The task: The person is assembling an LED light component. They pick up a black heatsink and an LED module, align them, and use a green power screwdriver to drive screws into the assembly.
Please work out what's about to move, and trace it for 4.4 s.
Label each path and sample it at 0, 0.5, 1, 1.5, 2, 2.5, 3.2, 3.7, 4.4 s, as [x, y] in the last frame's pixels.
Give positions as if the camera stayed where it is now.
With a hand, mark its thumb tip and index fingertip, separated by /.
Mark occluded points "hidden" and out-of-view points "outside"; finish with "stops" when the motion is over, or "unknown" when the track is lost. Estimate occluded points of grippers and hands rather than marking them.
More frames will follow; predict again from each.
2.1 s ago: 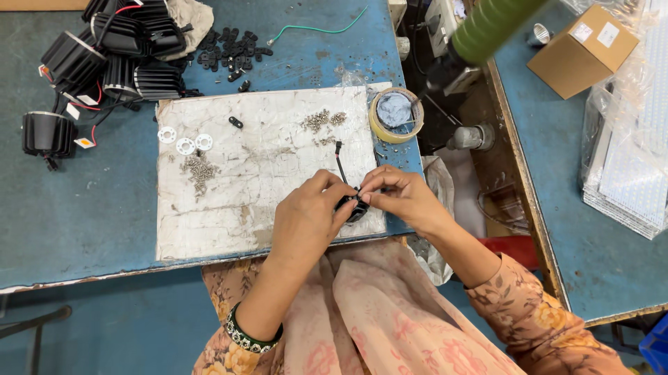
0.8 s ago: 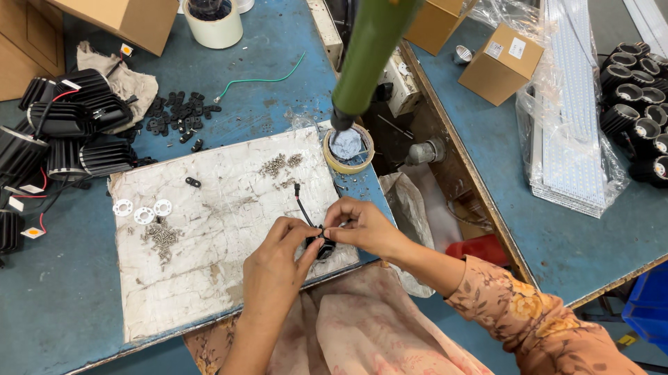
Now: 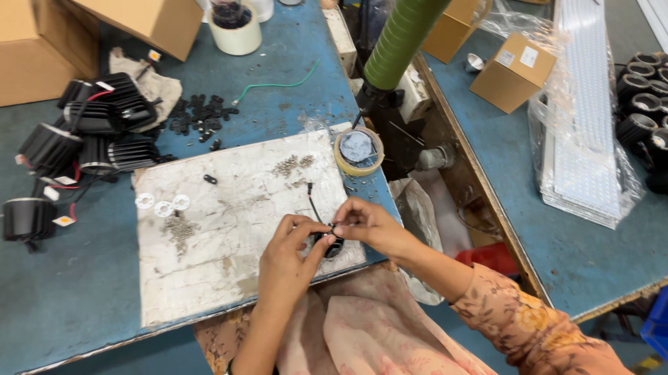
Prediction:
green power screwdriver: [400, 44] [356, 44] [473, 147] [468, 147] [451, 137] [447, 139] [435, 148] [435, 163] [420, 161]
left hand: [333, 236]/[327, 228] [337, 239]/[329, 232] [335, 241]/[329, 233] [337, 243]/[331, 235] [337, 246]/[330, 238] [340, 256]/[327, 234] stops
right hand: [339, 231]/[338, 221] outside [568, 164]/[438, 121] [552, 170]/[433, 132] [524, 152]/[392, 146] [541, 144]/[405, 123] [508, 159]/[397, 132] [489, 192]/[385, 169] [477, 173]/[380, 152]

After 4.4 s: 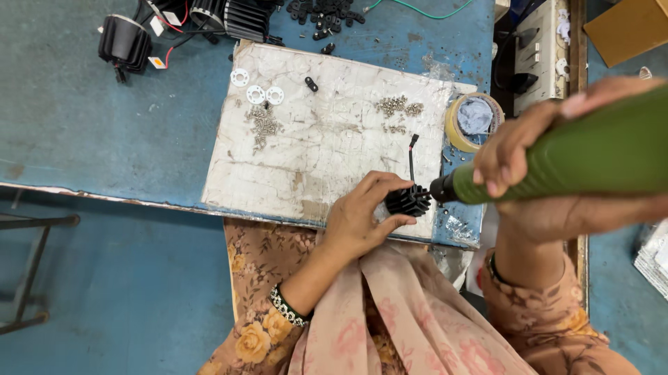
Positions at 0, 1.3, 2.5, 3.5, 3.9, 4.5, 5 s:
green power screwdriver: [574, 156] [565, 128] [569, 135] [572, 96] [530, 79] [540, 67] [551, 66]
left hand: [412, 220]/[408, 185] [412, 216]/[408, 182] [411, 218]/[403, 184] [400, 219]/[385, 184] [397, 215]/[383, 187] [402, 216]/[391, 183] [401, 212]/[391, 180]
right hand: outside/[560, 126] outside/[570, 98] [649, 188]/[498, 134] [653, 158]/[477, 98] [632, 142]/[452, 104] [648, 125]/[460, 92] [648, 129]/[474, 88]

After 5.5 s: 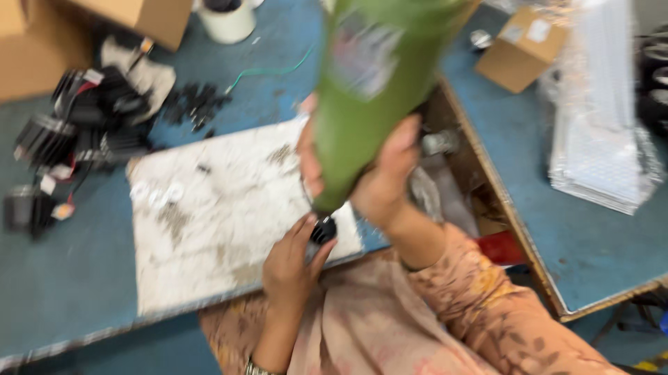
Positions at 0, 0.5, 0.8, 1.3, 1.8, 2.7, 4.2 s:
green power screwdriver: [367, 89] [403, 126] [398, 125] [401, 135] [403, 142] [459, 140] [462, 147]
left hand: [332, 240]/[309, 219] [333, 242]/[310, 217] [333, 242]/[311, 218] [330, 229]/[310, 201] [333, 228]/[310, 202] [316, 208]/[316, 192] [327, 205]/[327, 203]
right hand: [422, 134]/[313, 116] [473, 148]/[363, 116] [486, 137]/[374, 117] unknown

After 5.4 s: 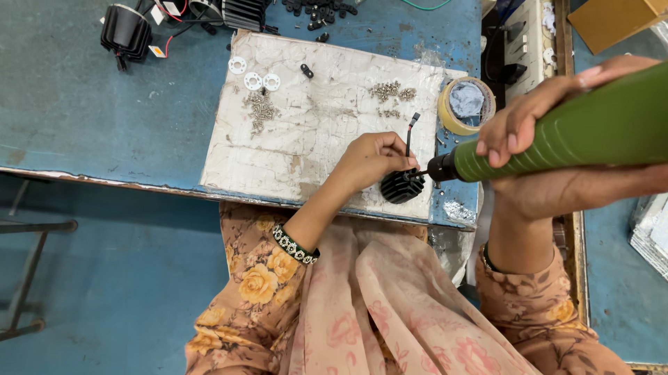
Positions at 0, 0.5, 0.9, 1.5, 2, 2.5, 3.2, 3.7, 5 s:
black finned heatsink with wire: [402, 184] [405, 186] [405, 186] [398, 171] [394, 177] stops
green power screwdriver: [574, 130] [568, 123] [561, 123] [507, 65] [526, 101] [507, 170] [504, 168] [507, 185] [534, 91]
left hand: [409, 162]/[406, 155] [406, 180]/[413, 169] [405, 179]/[413, 165] [411, 190]/[402, 149] [404, 202]/[401, 153] [399, 197]/[395, 148] [397, 173]/[400, 164] [399, 197]/[394, 151] [402, 188]/[392, 154]
right hand: outside/[574, 97] outside/[558, 104] outside/[550, 119] [641, 10]/[548, 26] [619, 65]/[544, 95] [569, 175]/[572, 184] [581, 177]/[561, 174] [588, 188]/[560, 184] [651, 38]/[561, 59]

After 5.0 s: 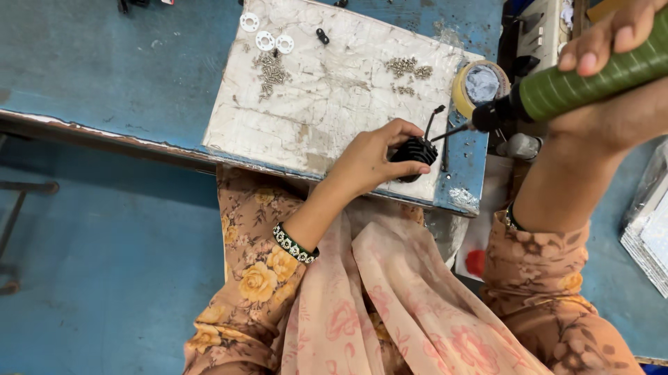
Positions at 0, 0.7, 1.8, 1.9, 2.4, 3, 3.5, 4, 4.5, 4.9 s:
green power screwdriver: [584, 81] [590, 87] [620, 86] [620, 87] [608, 94] [609, 99] [602, 100] [601, 101] [599, 114] [600, 105]
left hand: [427, 172]/[418, 136] [429, 168]/[413, 138] [426, 178]/[417, 144] [424, 180]/[417, 143] [422, 171]/[419, 147] [422, 160]/[425, 150] stops
right hand: outside/[620, 50] outside/[630, 48] outside/[655, 35] outside/[655, 46] outside/[651, 46] outside/[595, 104] outside/[604, 76] outside/[616, 77] outside/[652, 57] outside/[653, 56]

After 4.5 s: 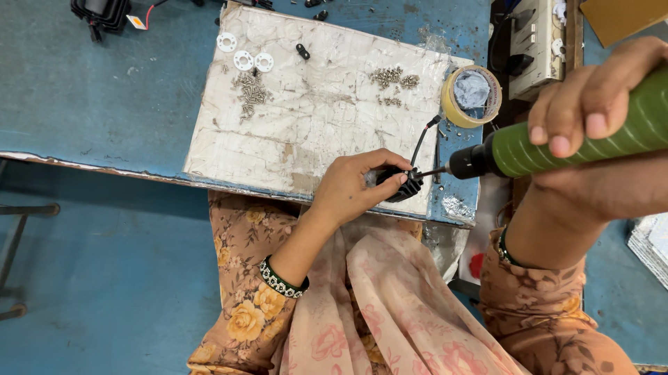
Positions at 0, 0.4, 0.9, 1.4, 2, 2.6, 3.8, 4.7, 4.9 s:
black finned heatsink with wire: [400, 183] [401, 181] [403, 186] [419, 203] stops
green power screwdriver: [584, 132] [585, 122] [609, 117] outside outside outside [641, 190] [626, 192] [629, 186]
left hand: [404, 180]/[406, 167] [404, 180]/[406, 167] [411, 183]/[408, 157] [390, 153]/[389, 143] [365, 110]/[363, 102] [375, 106]/[366, 101] [364, 99]/[350, 97] [357, 113]/[355, 111] [355, 117]/[359, 114]
right hand: outside/[638, 73] outside/[639, 71] outside/[653, 78] outside/[643, 69] outside outside/[593, 194] outside/[579, 181] outside/[565, 182] outside/[564, 179]

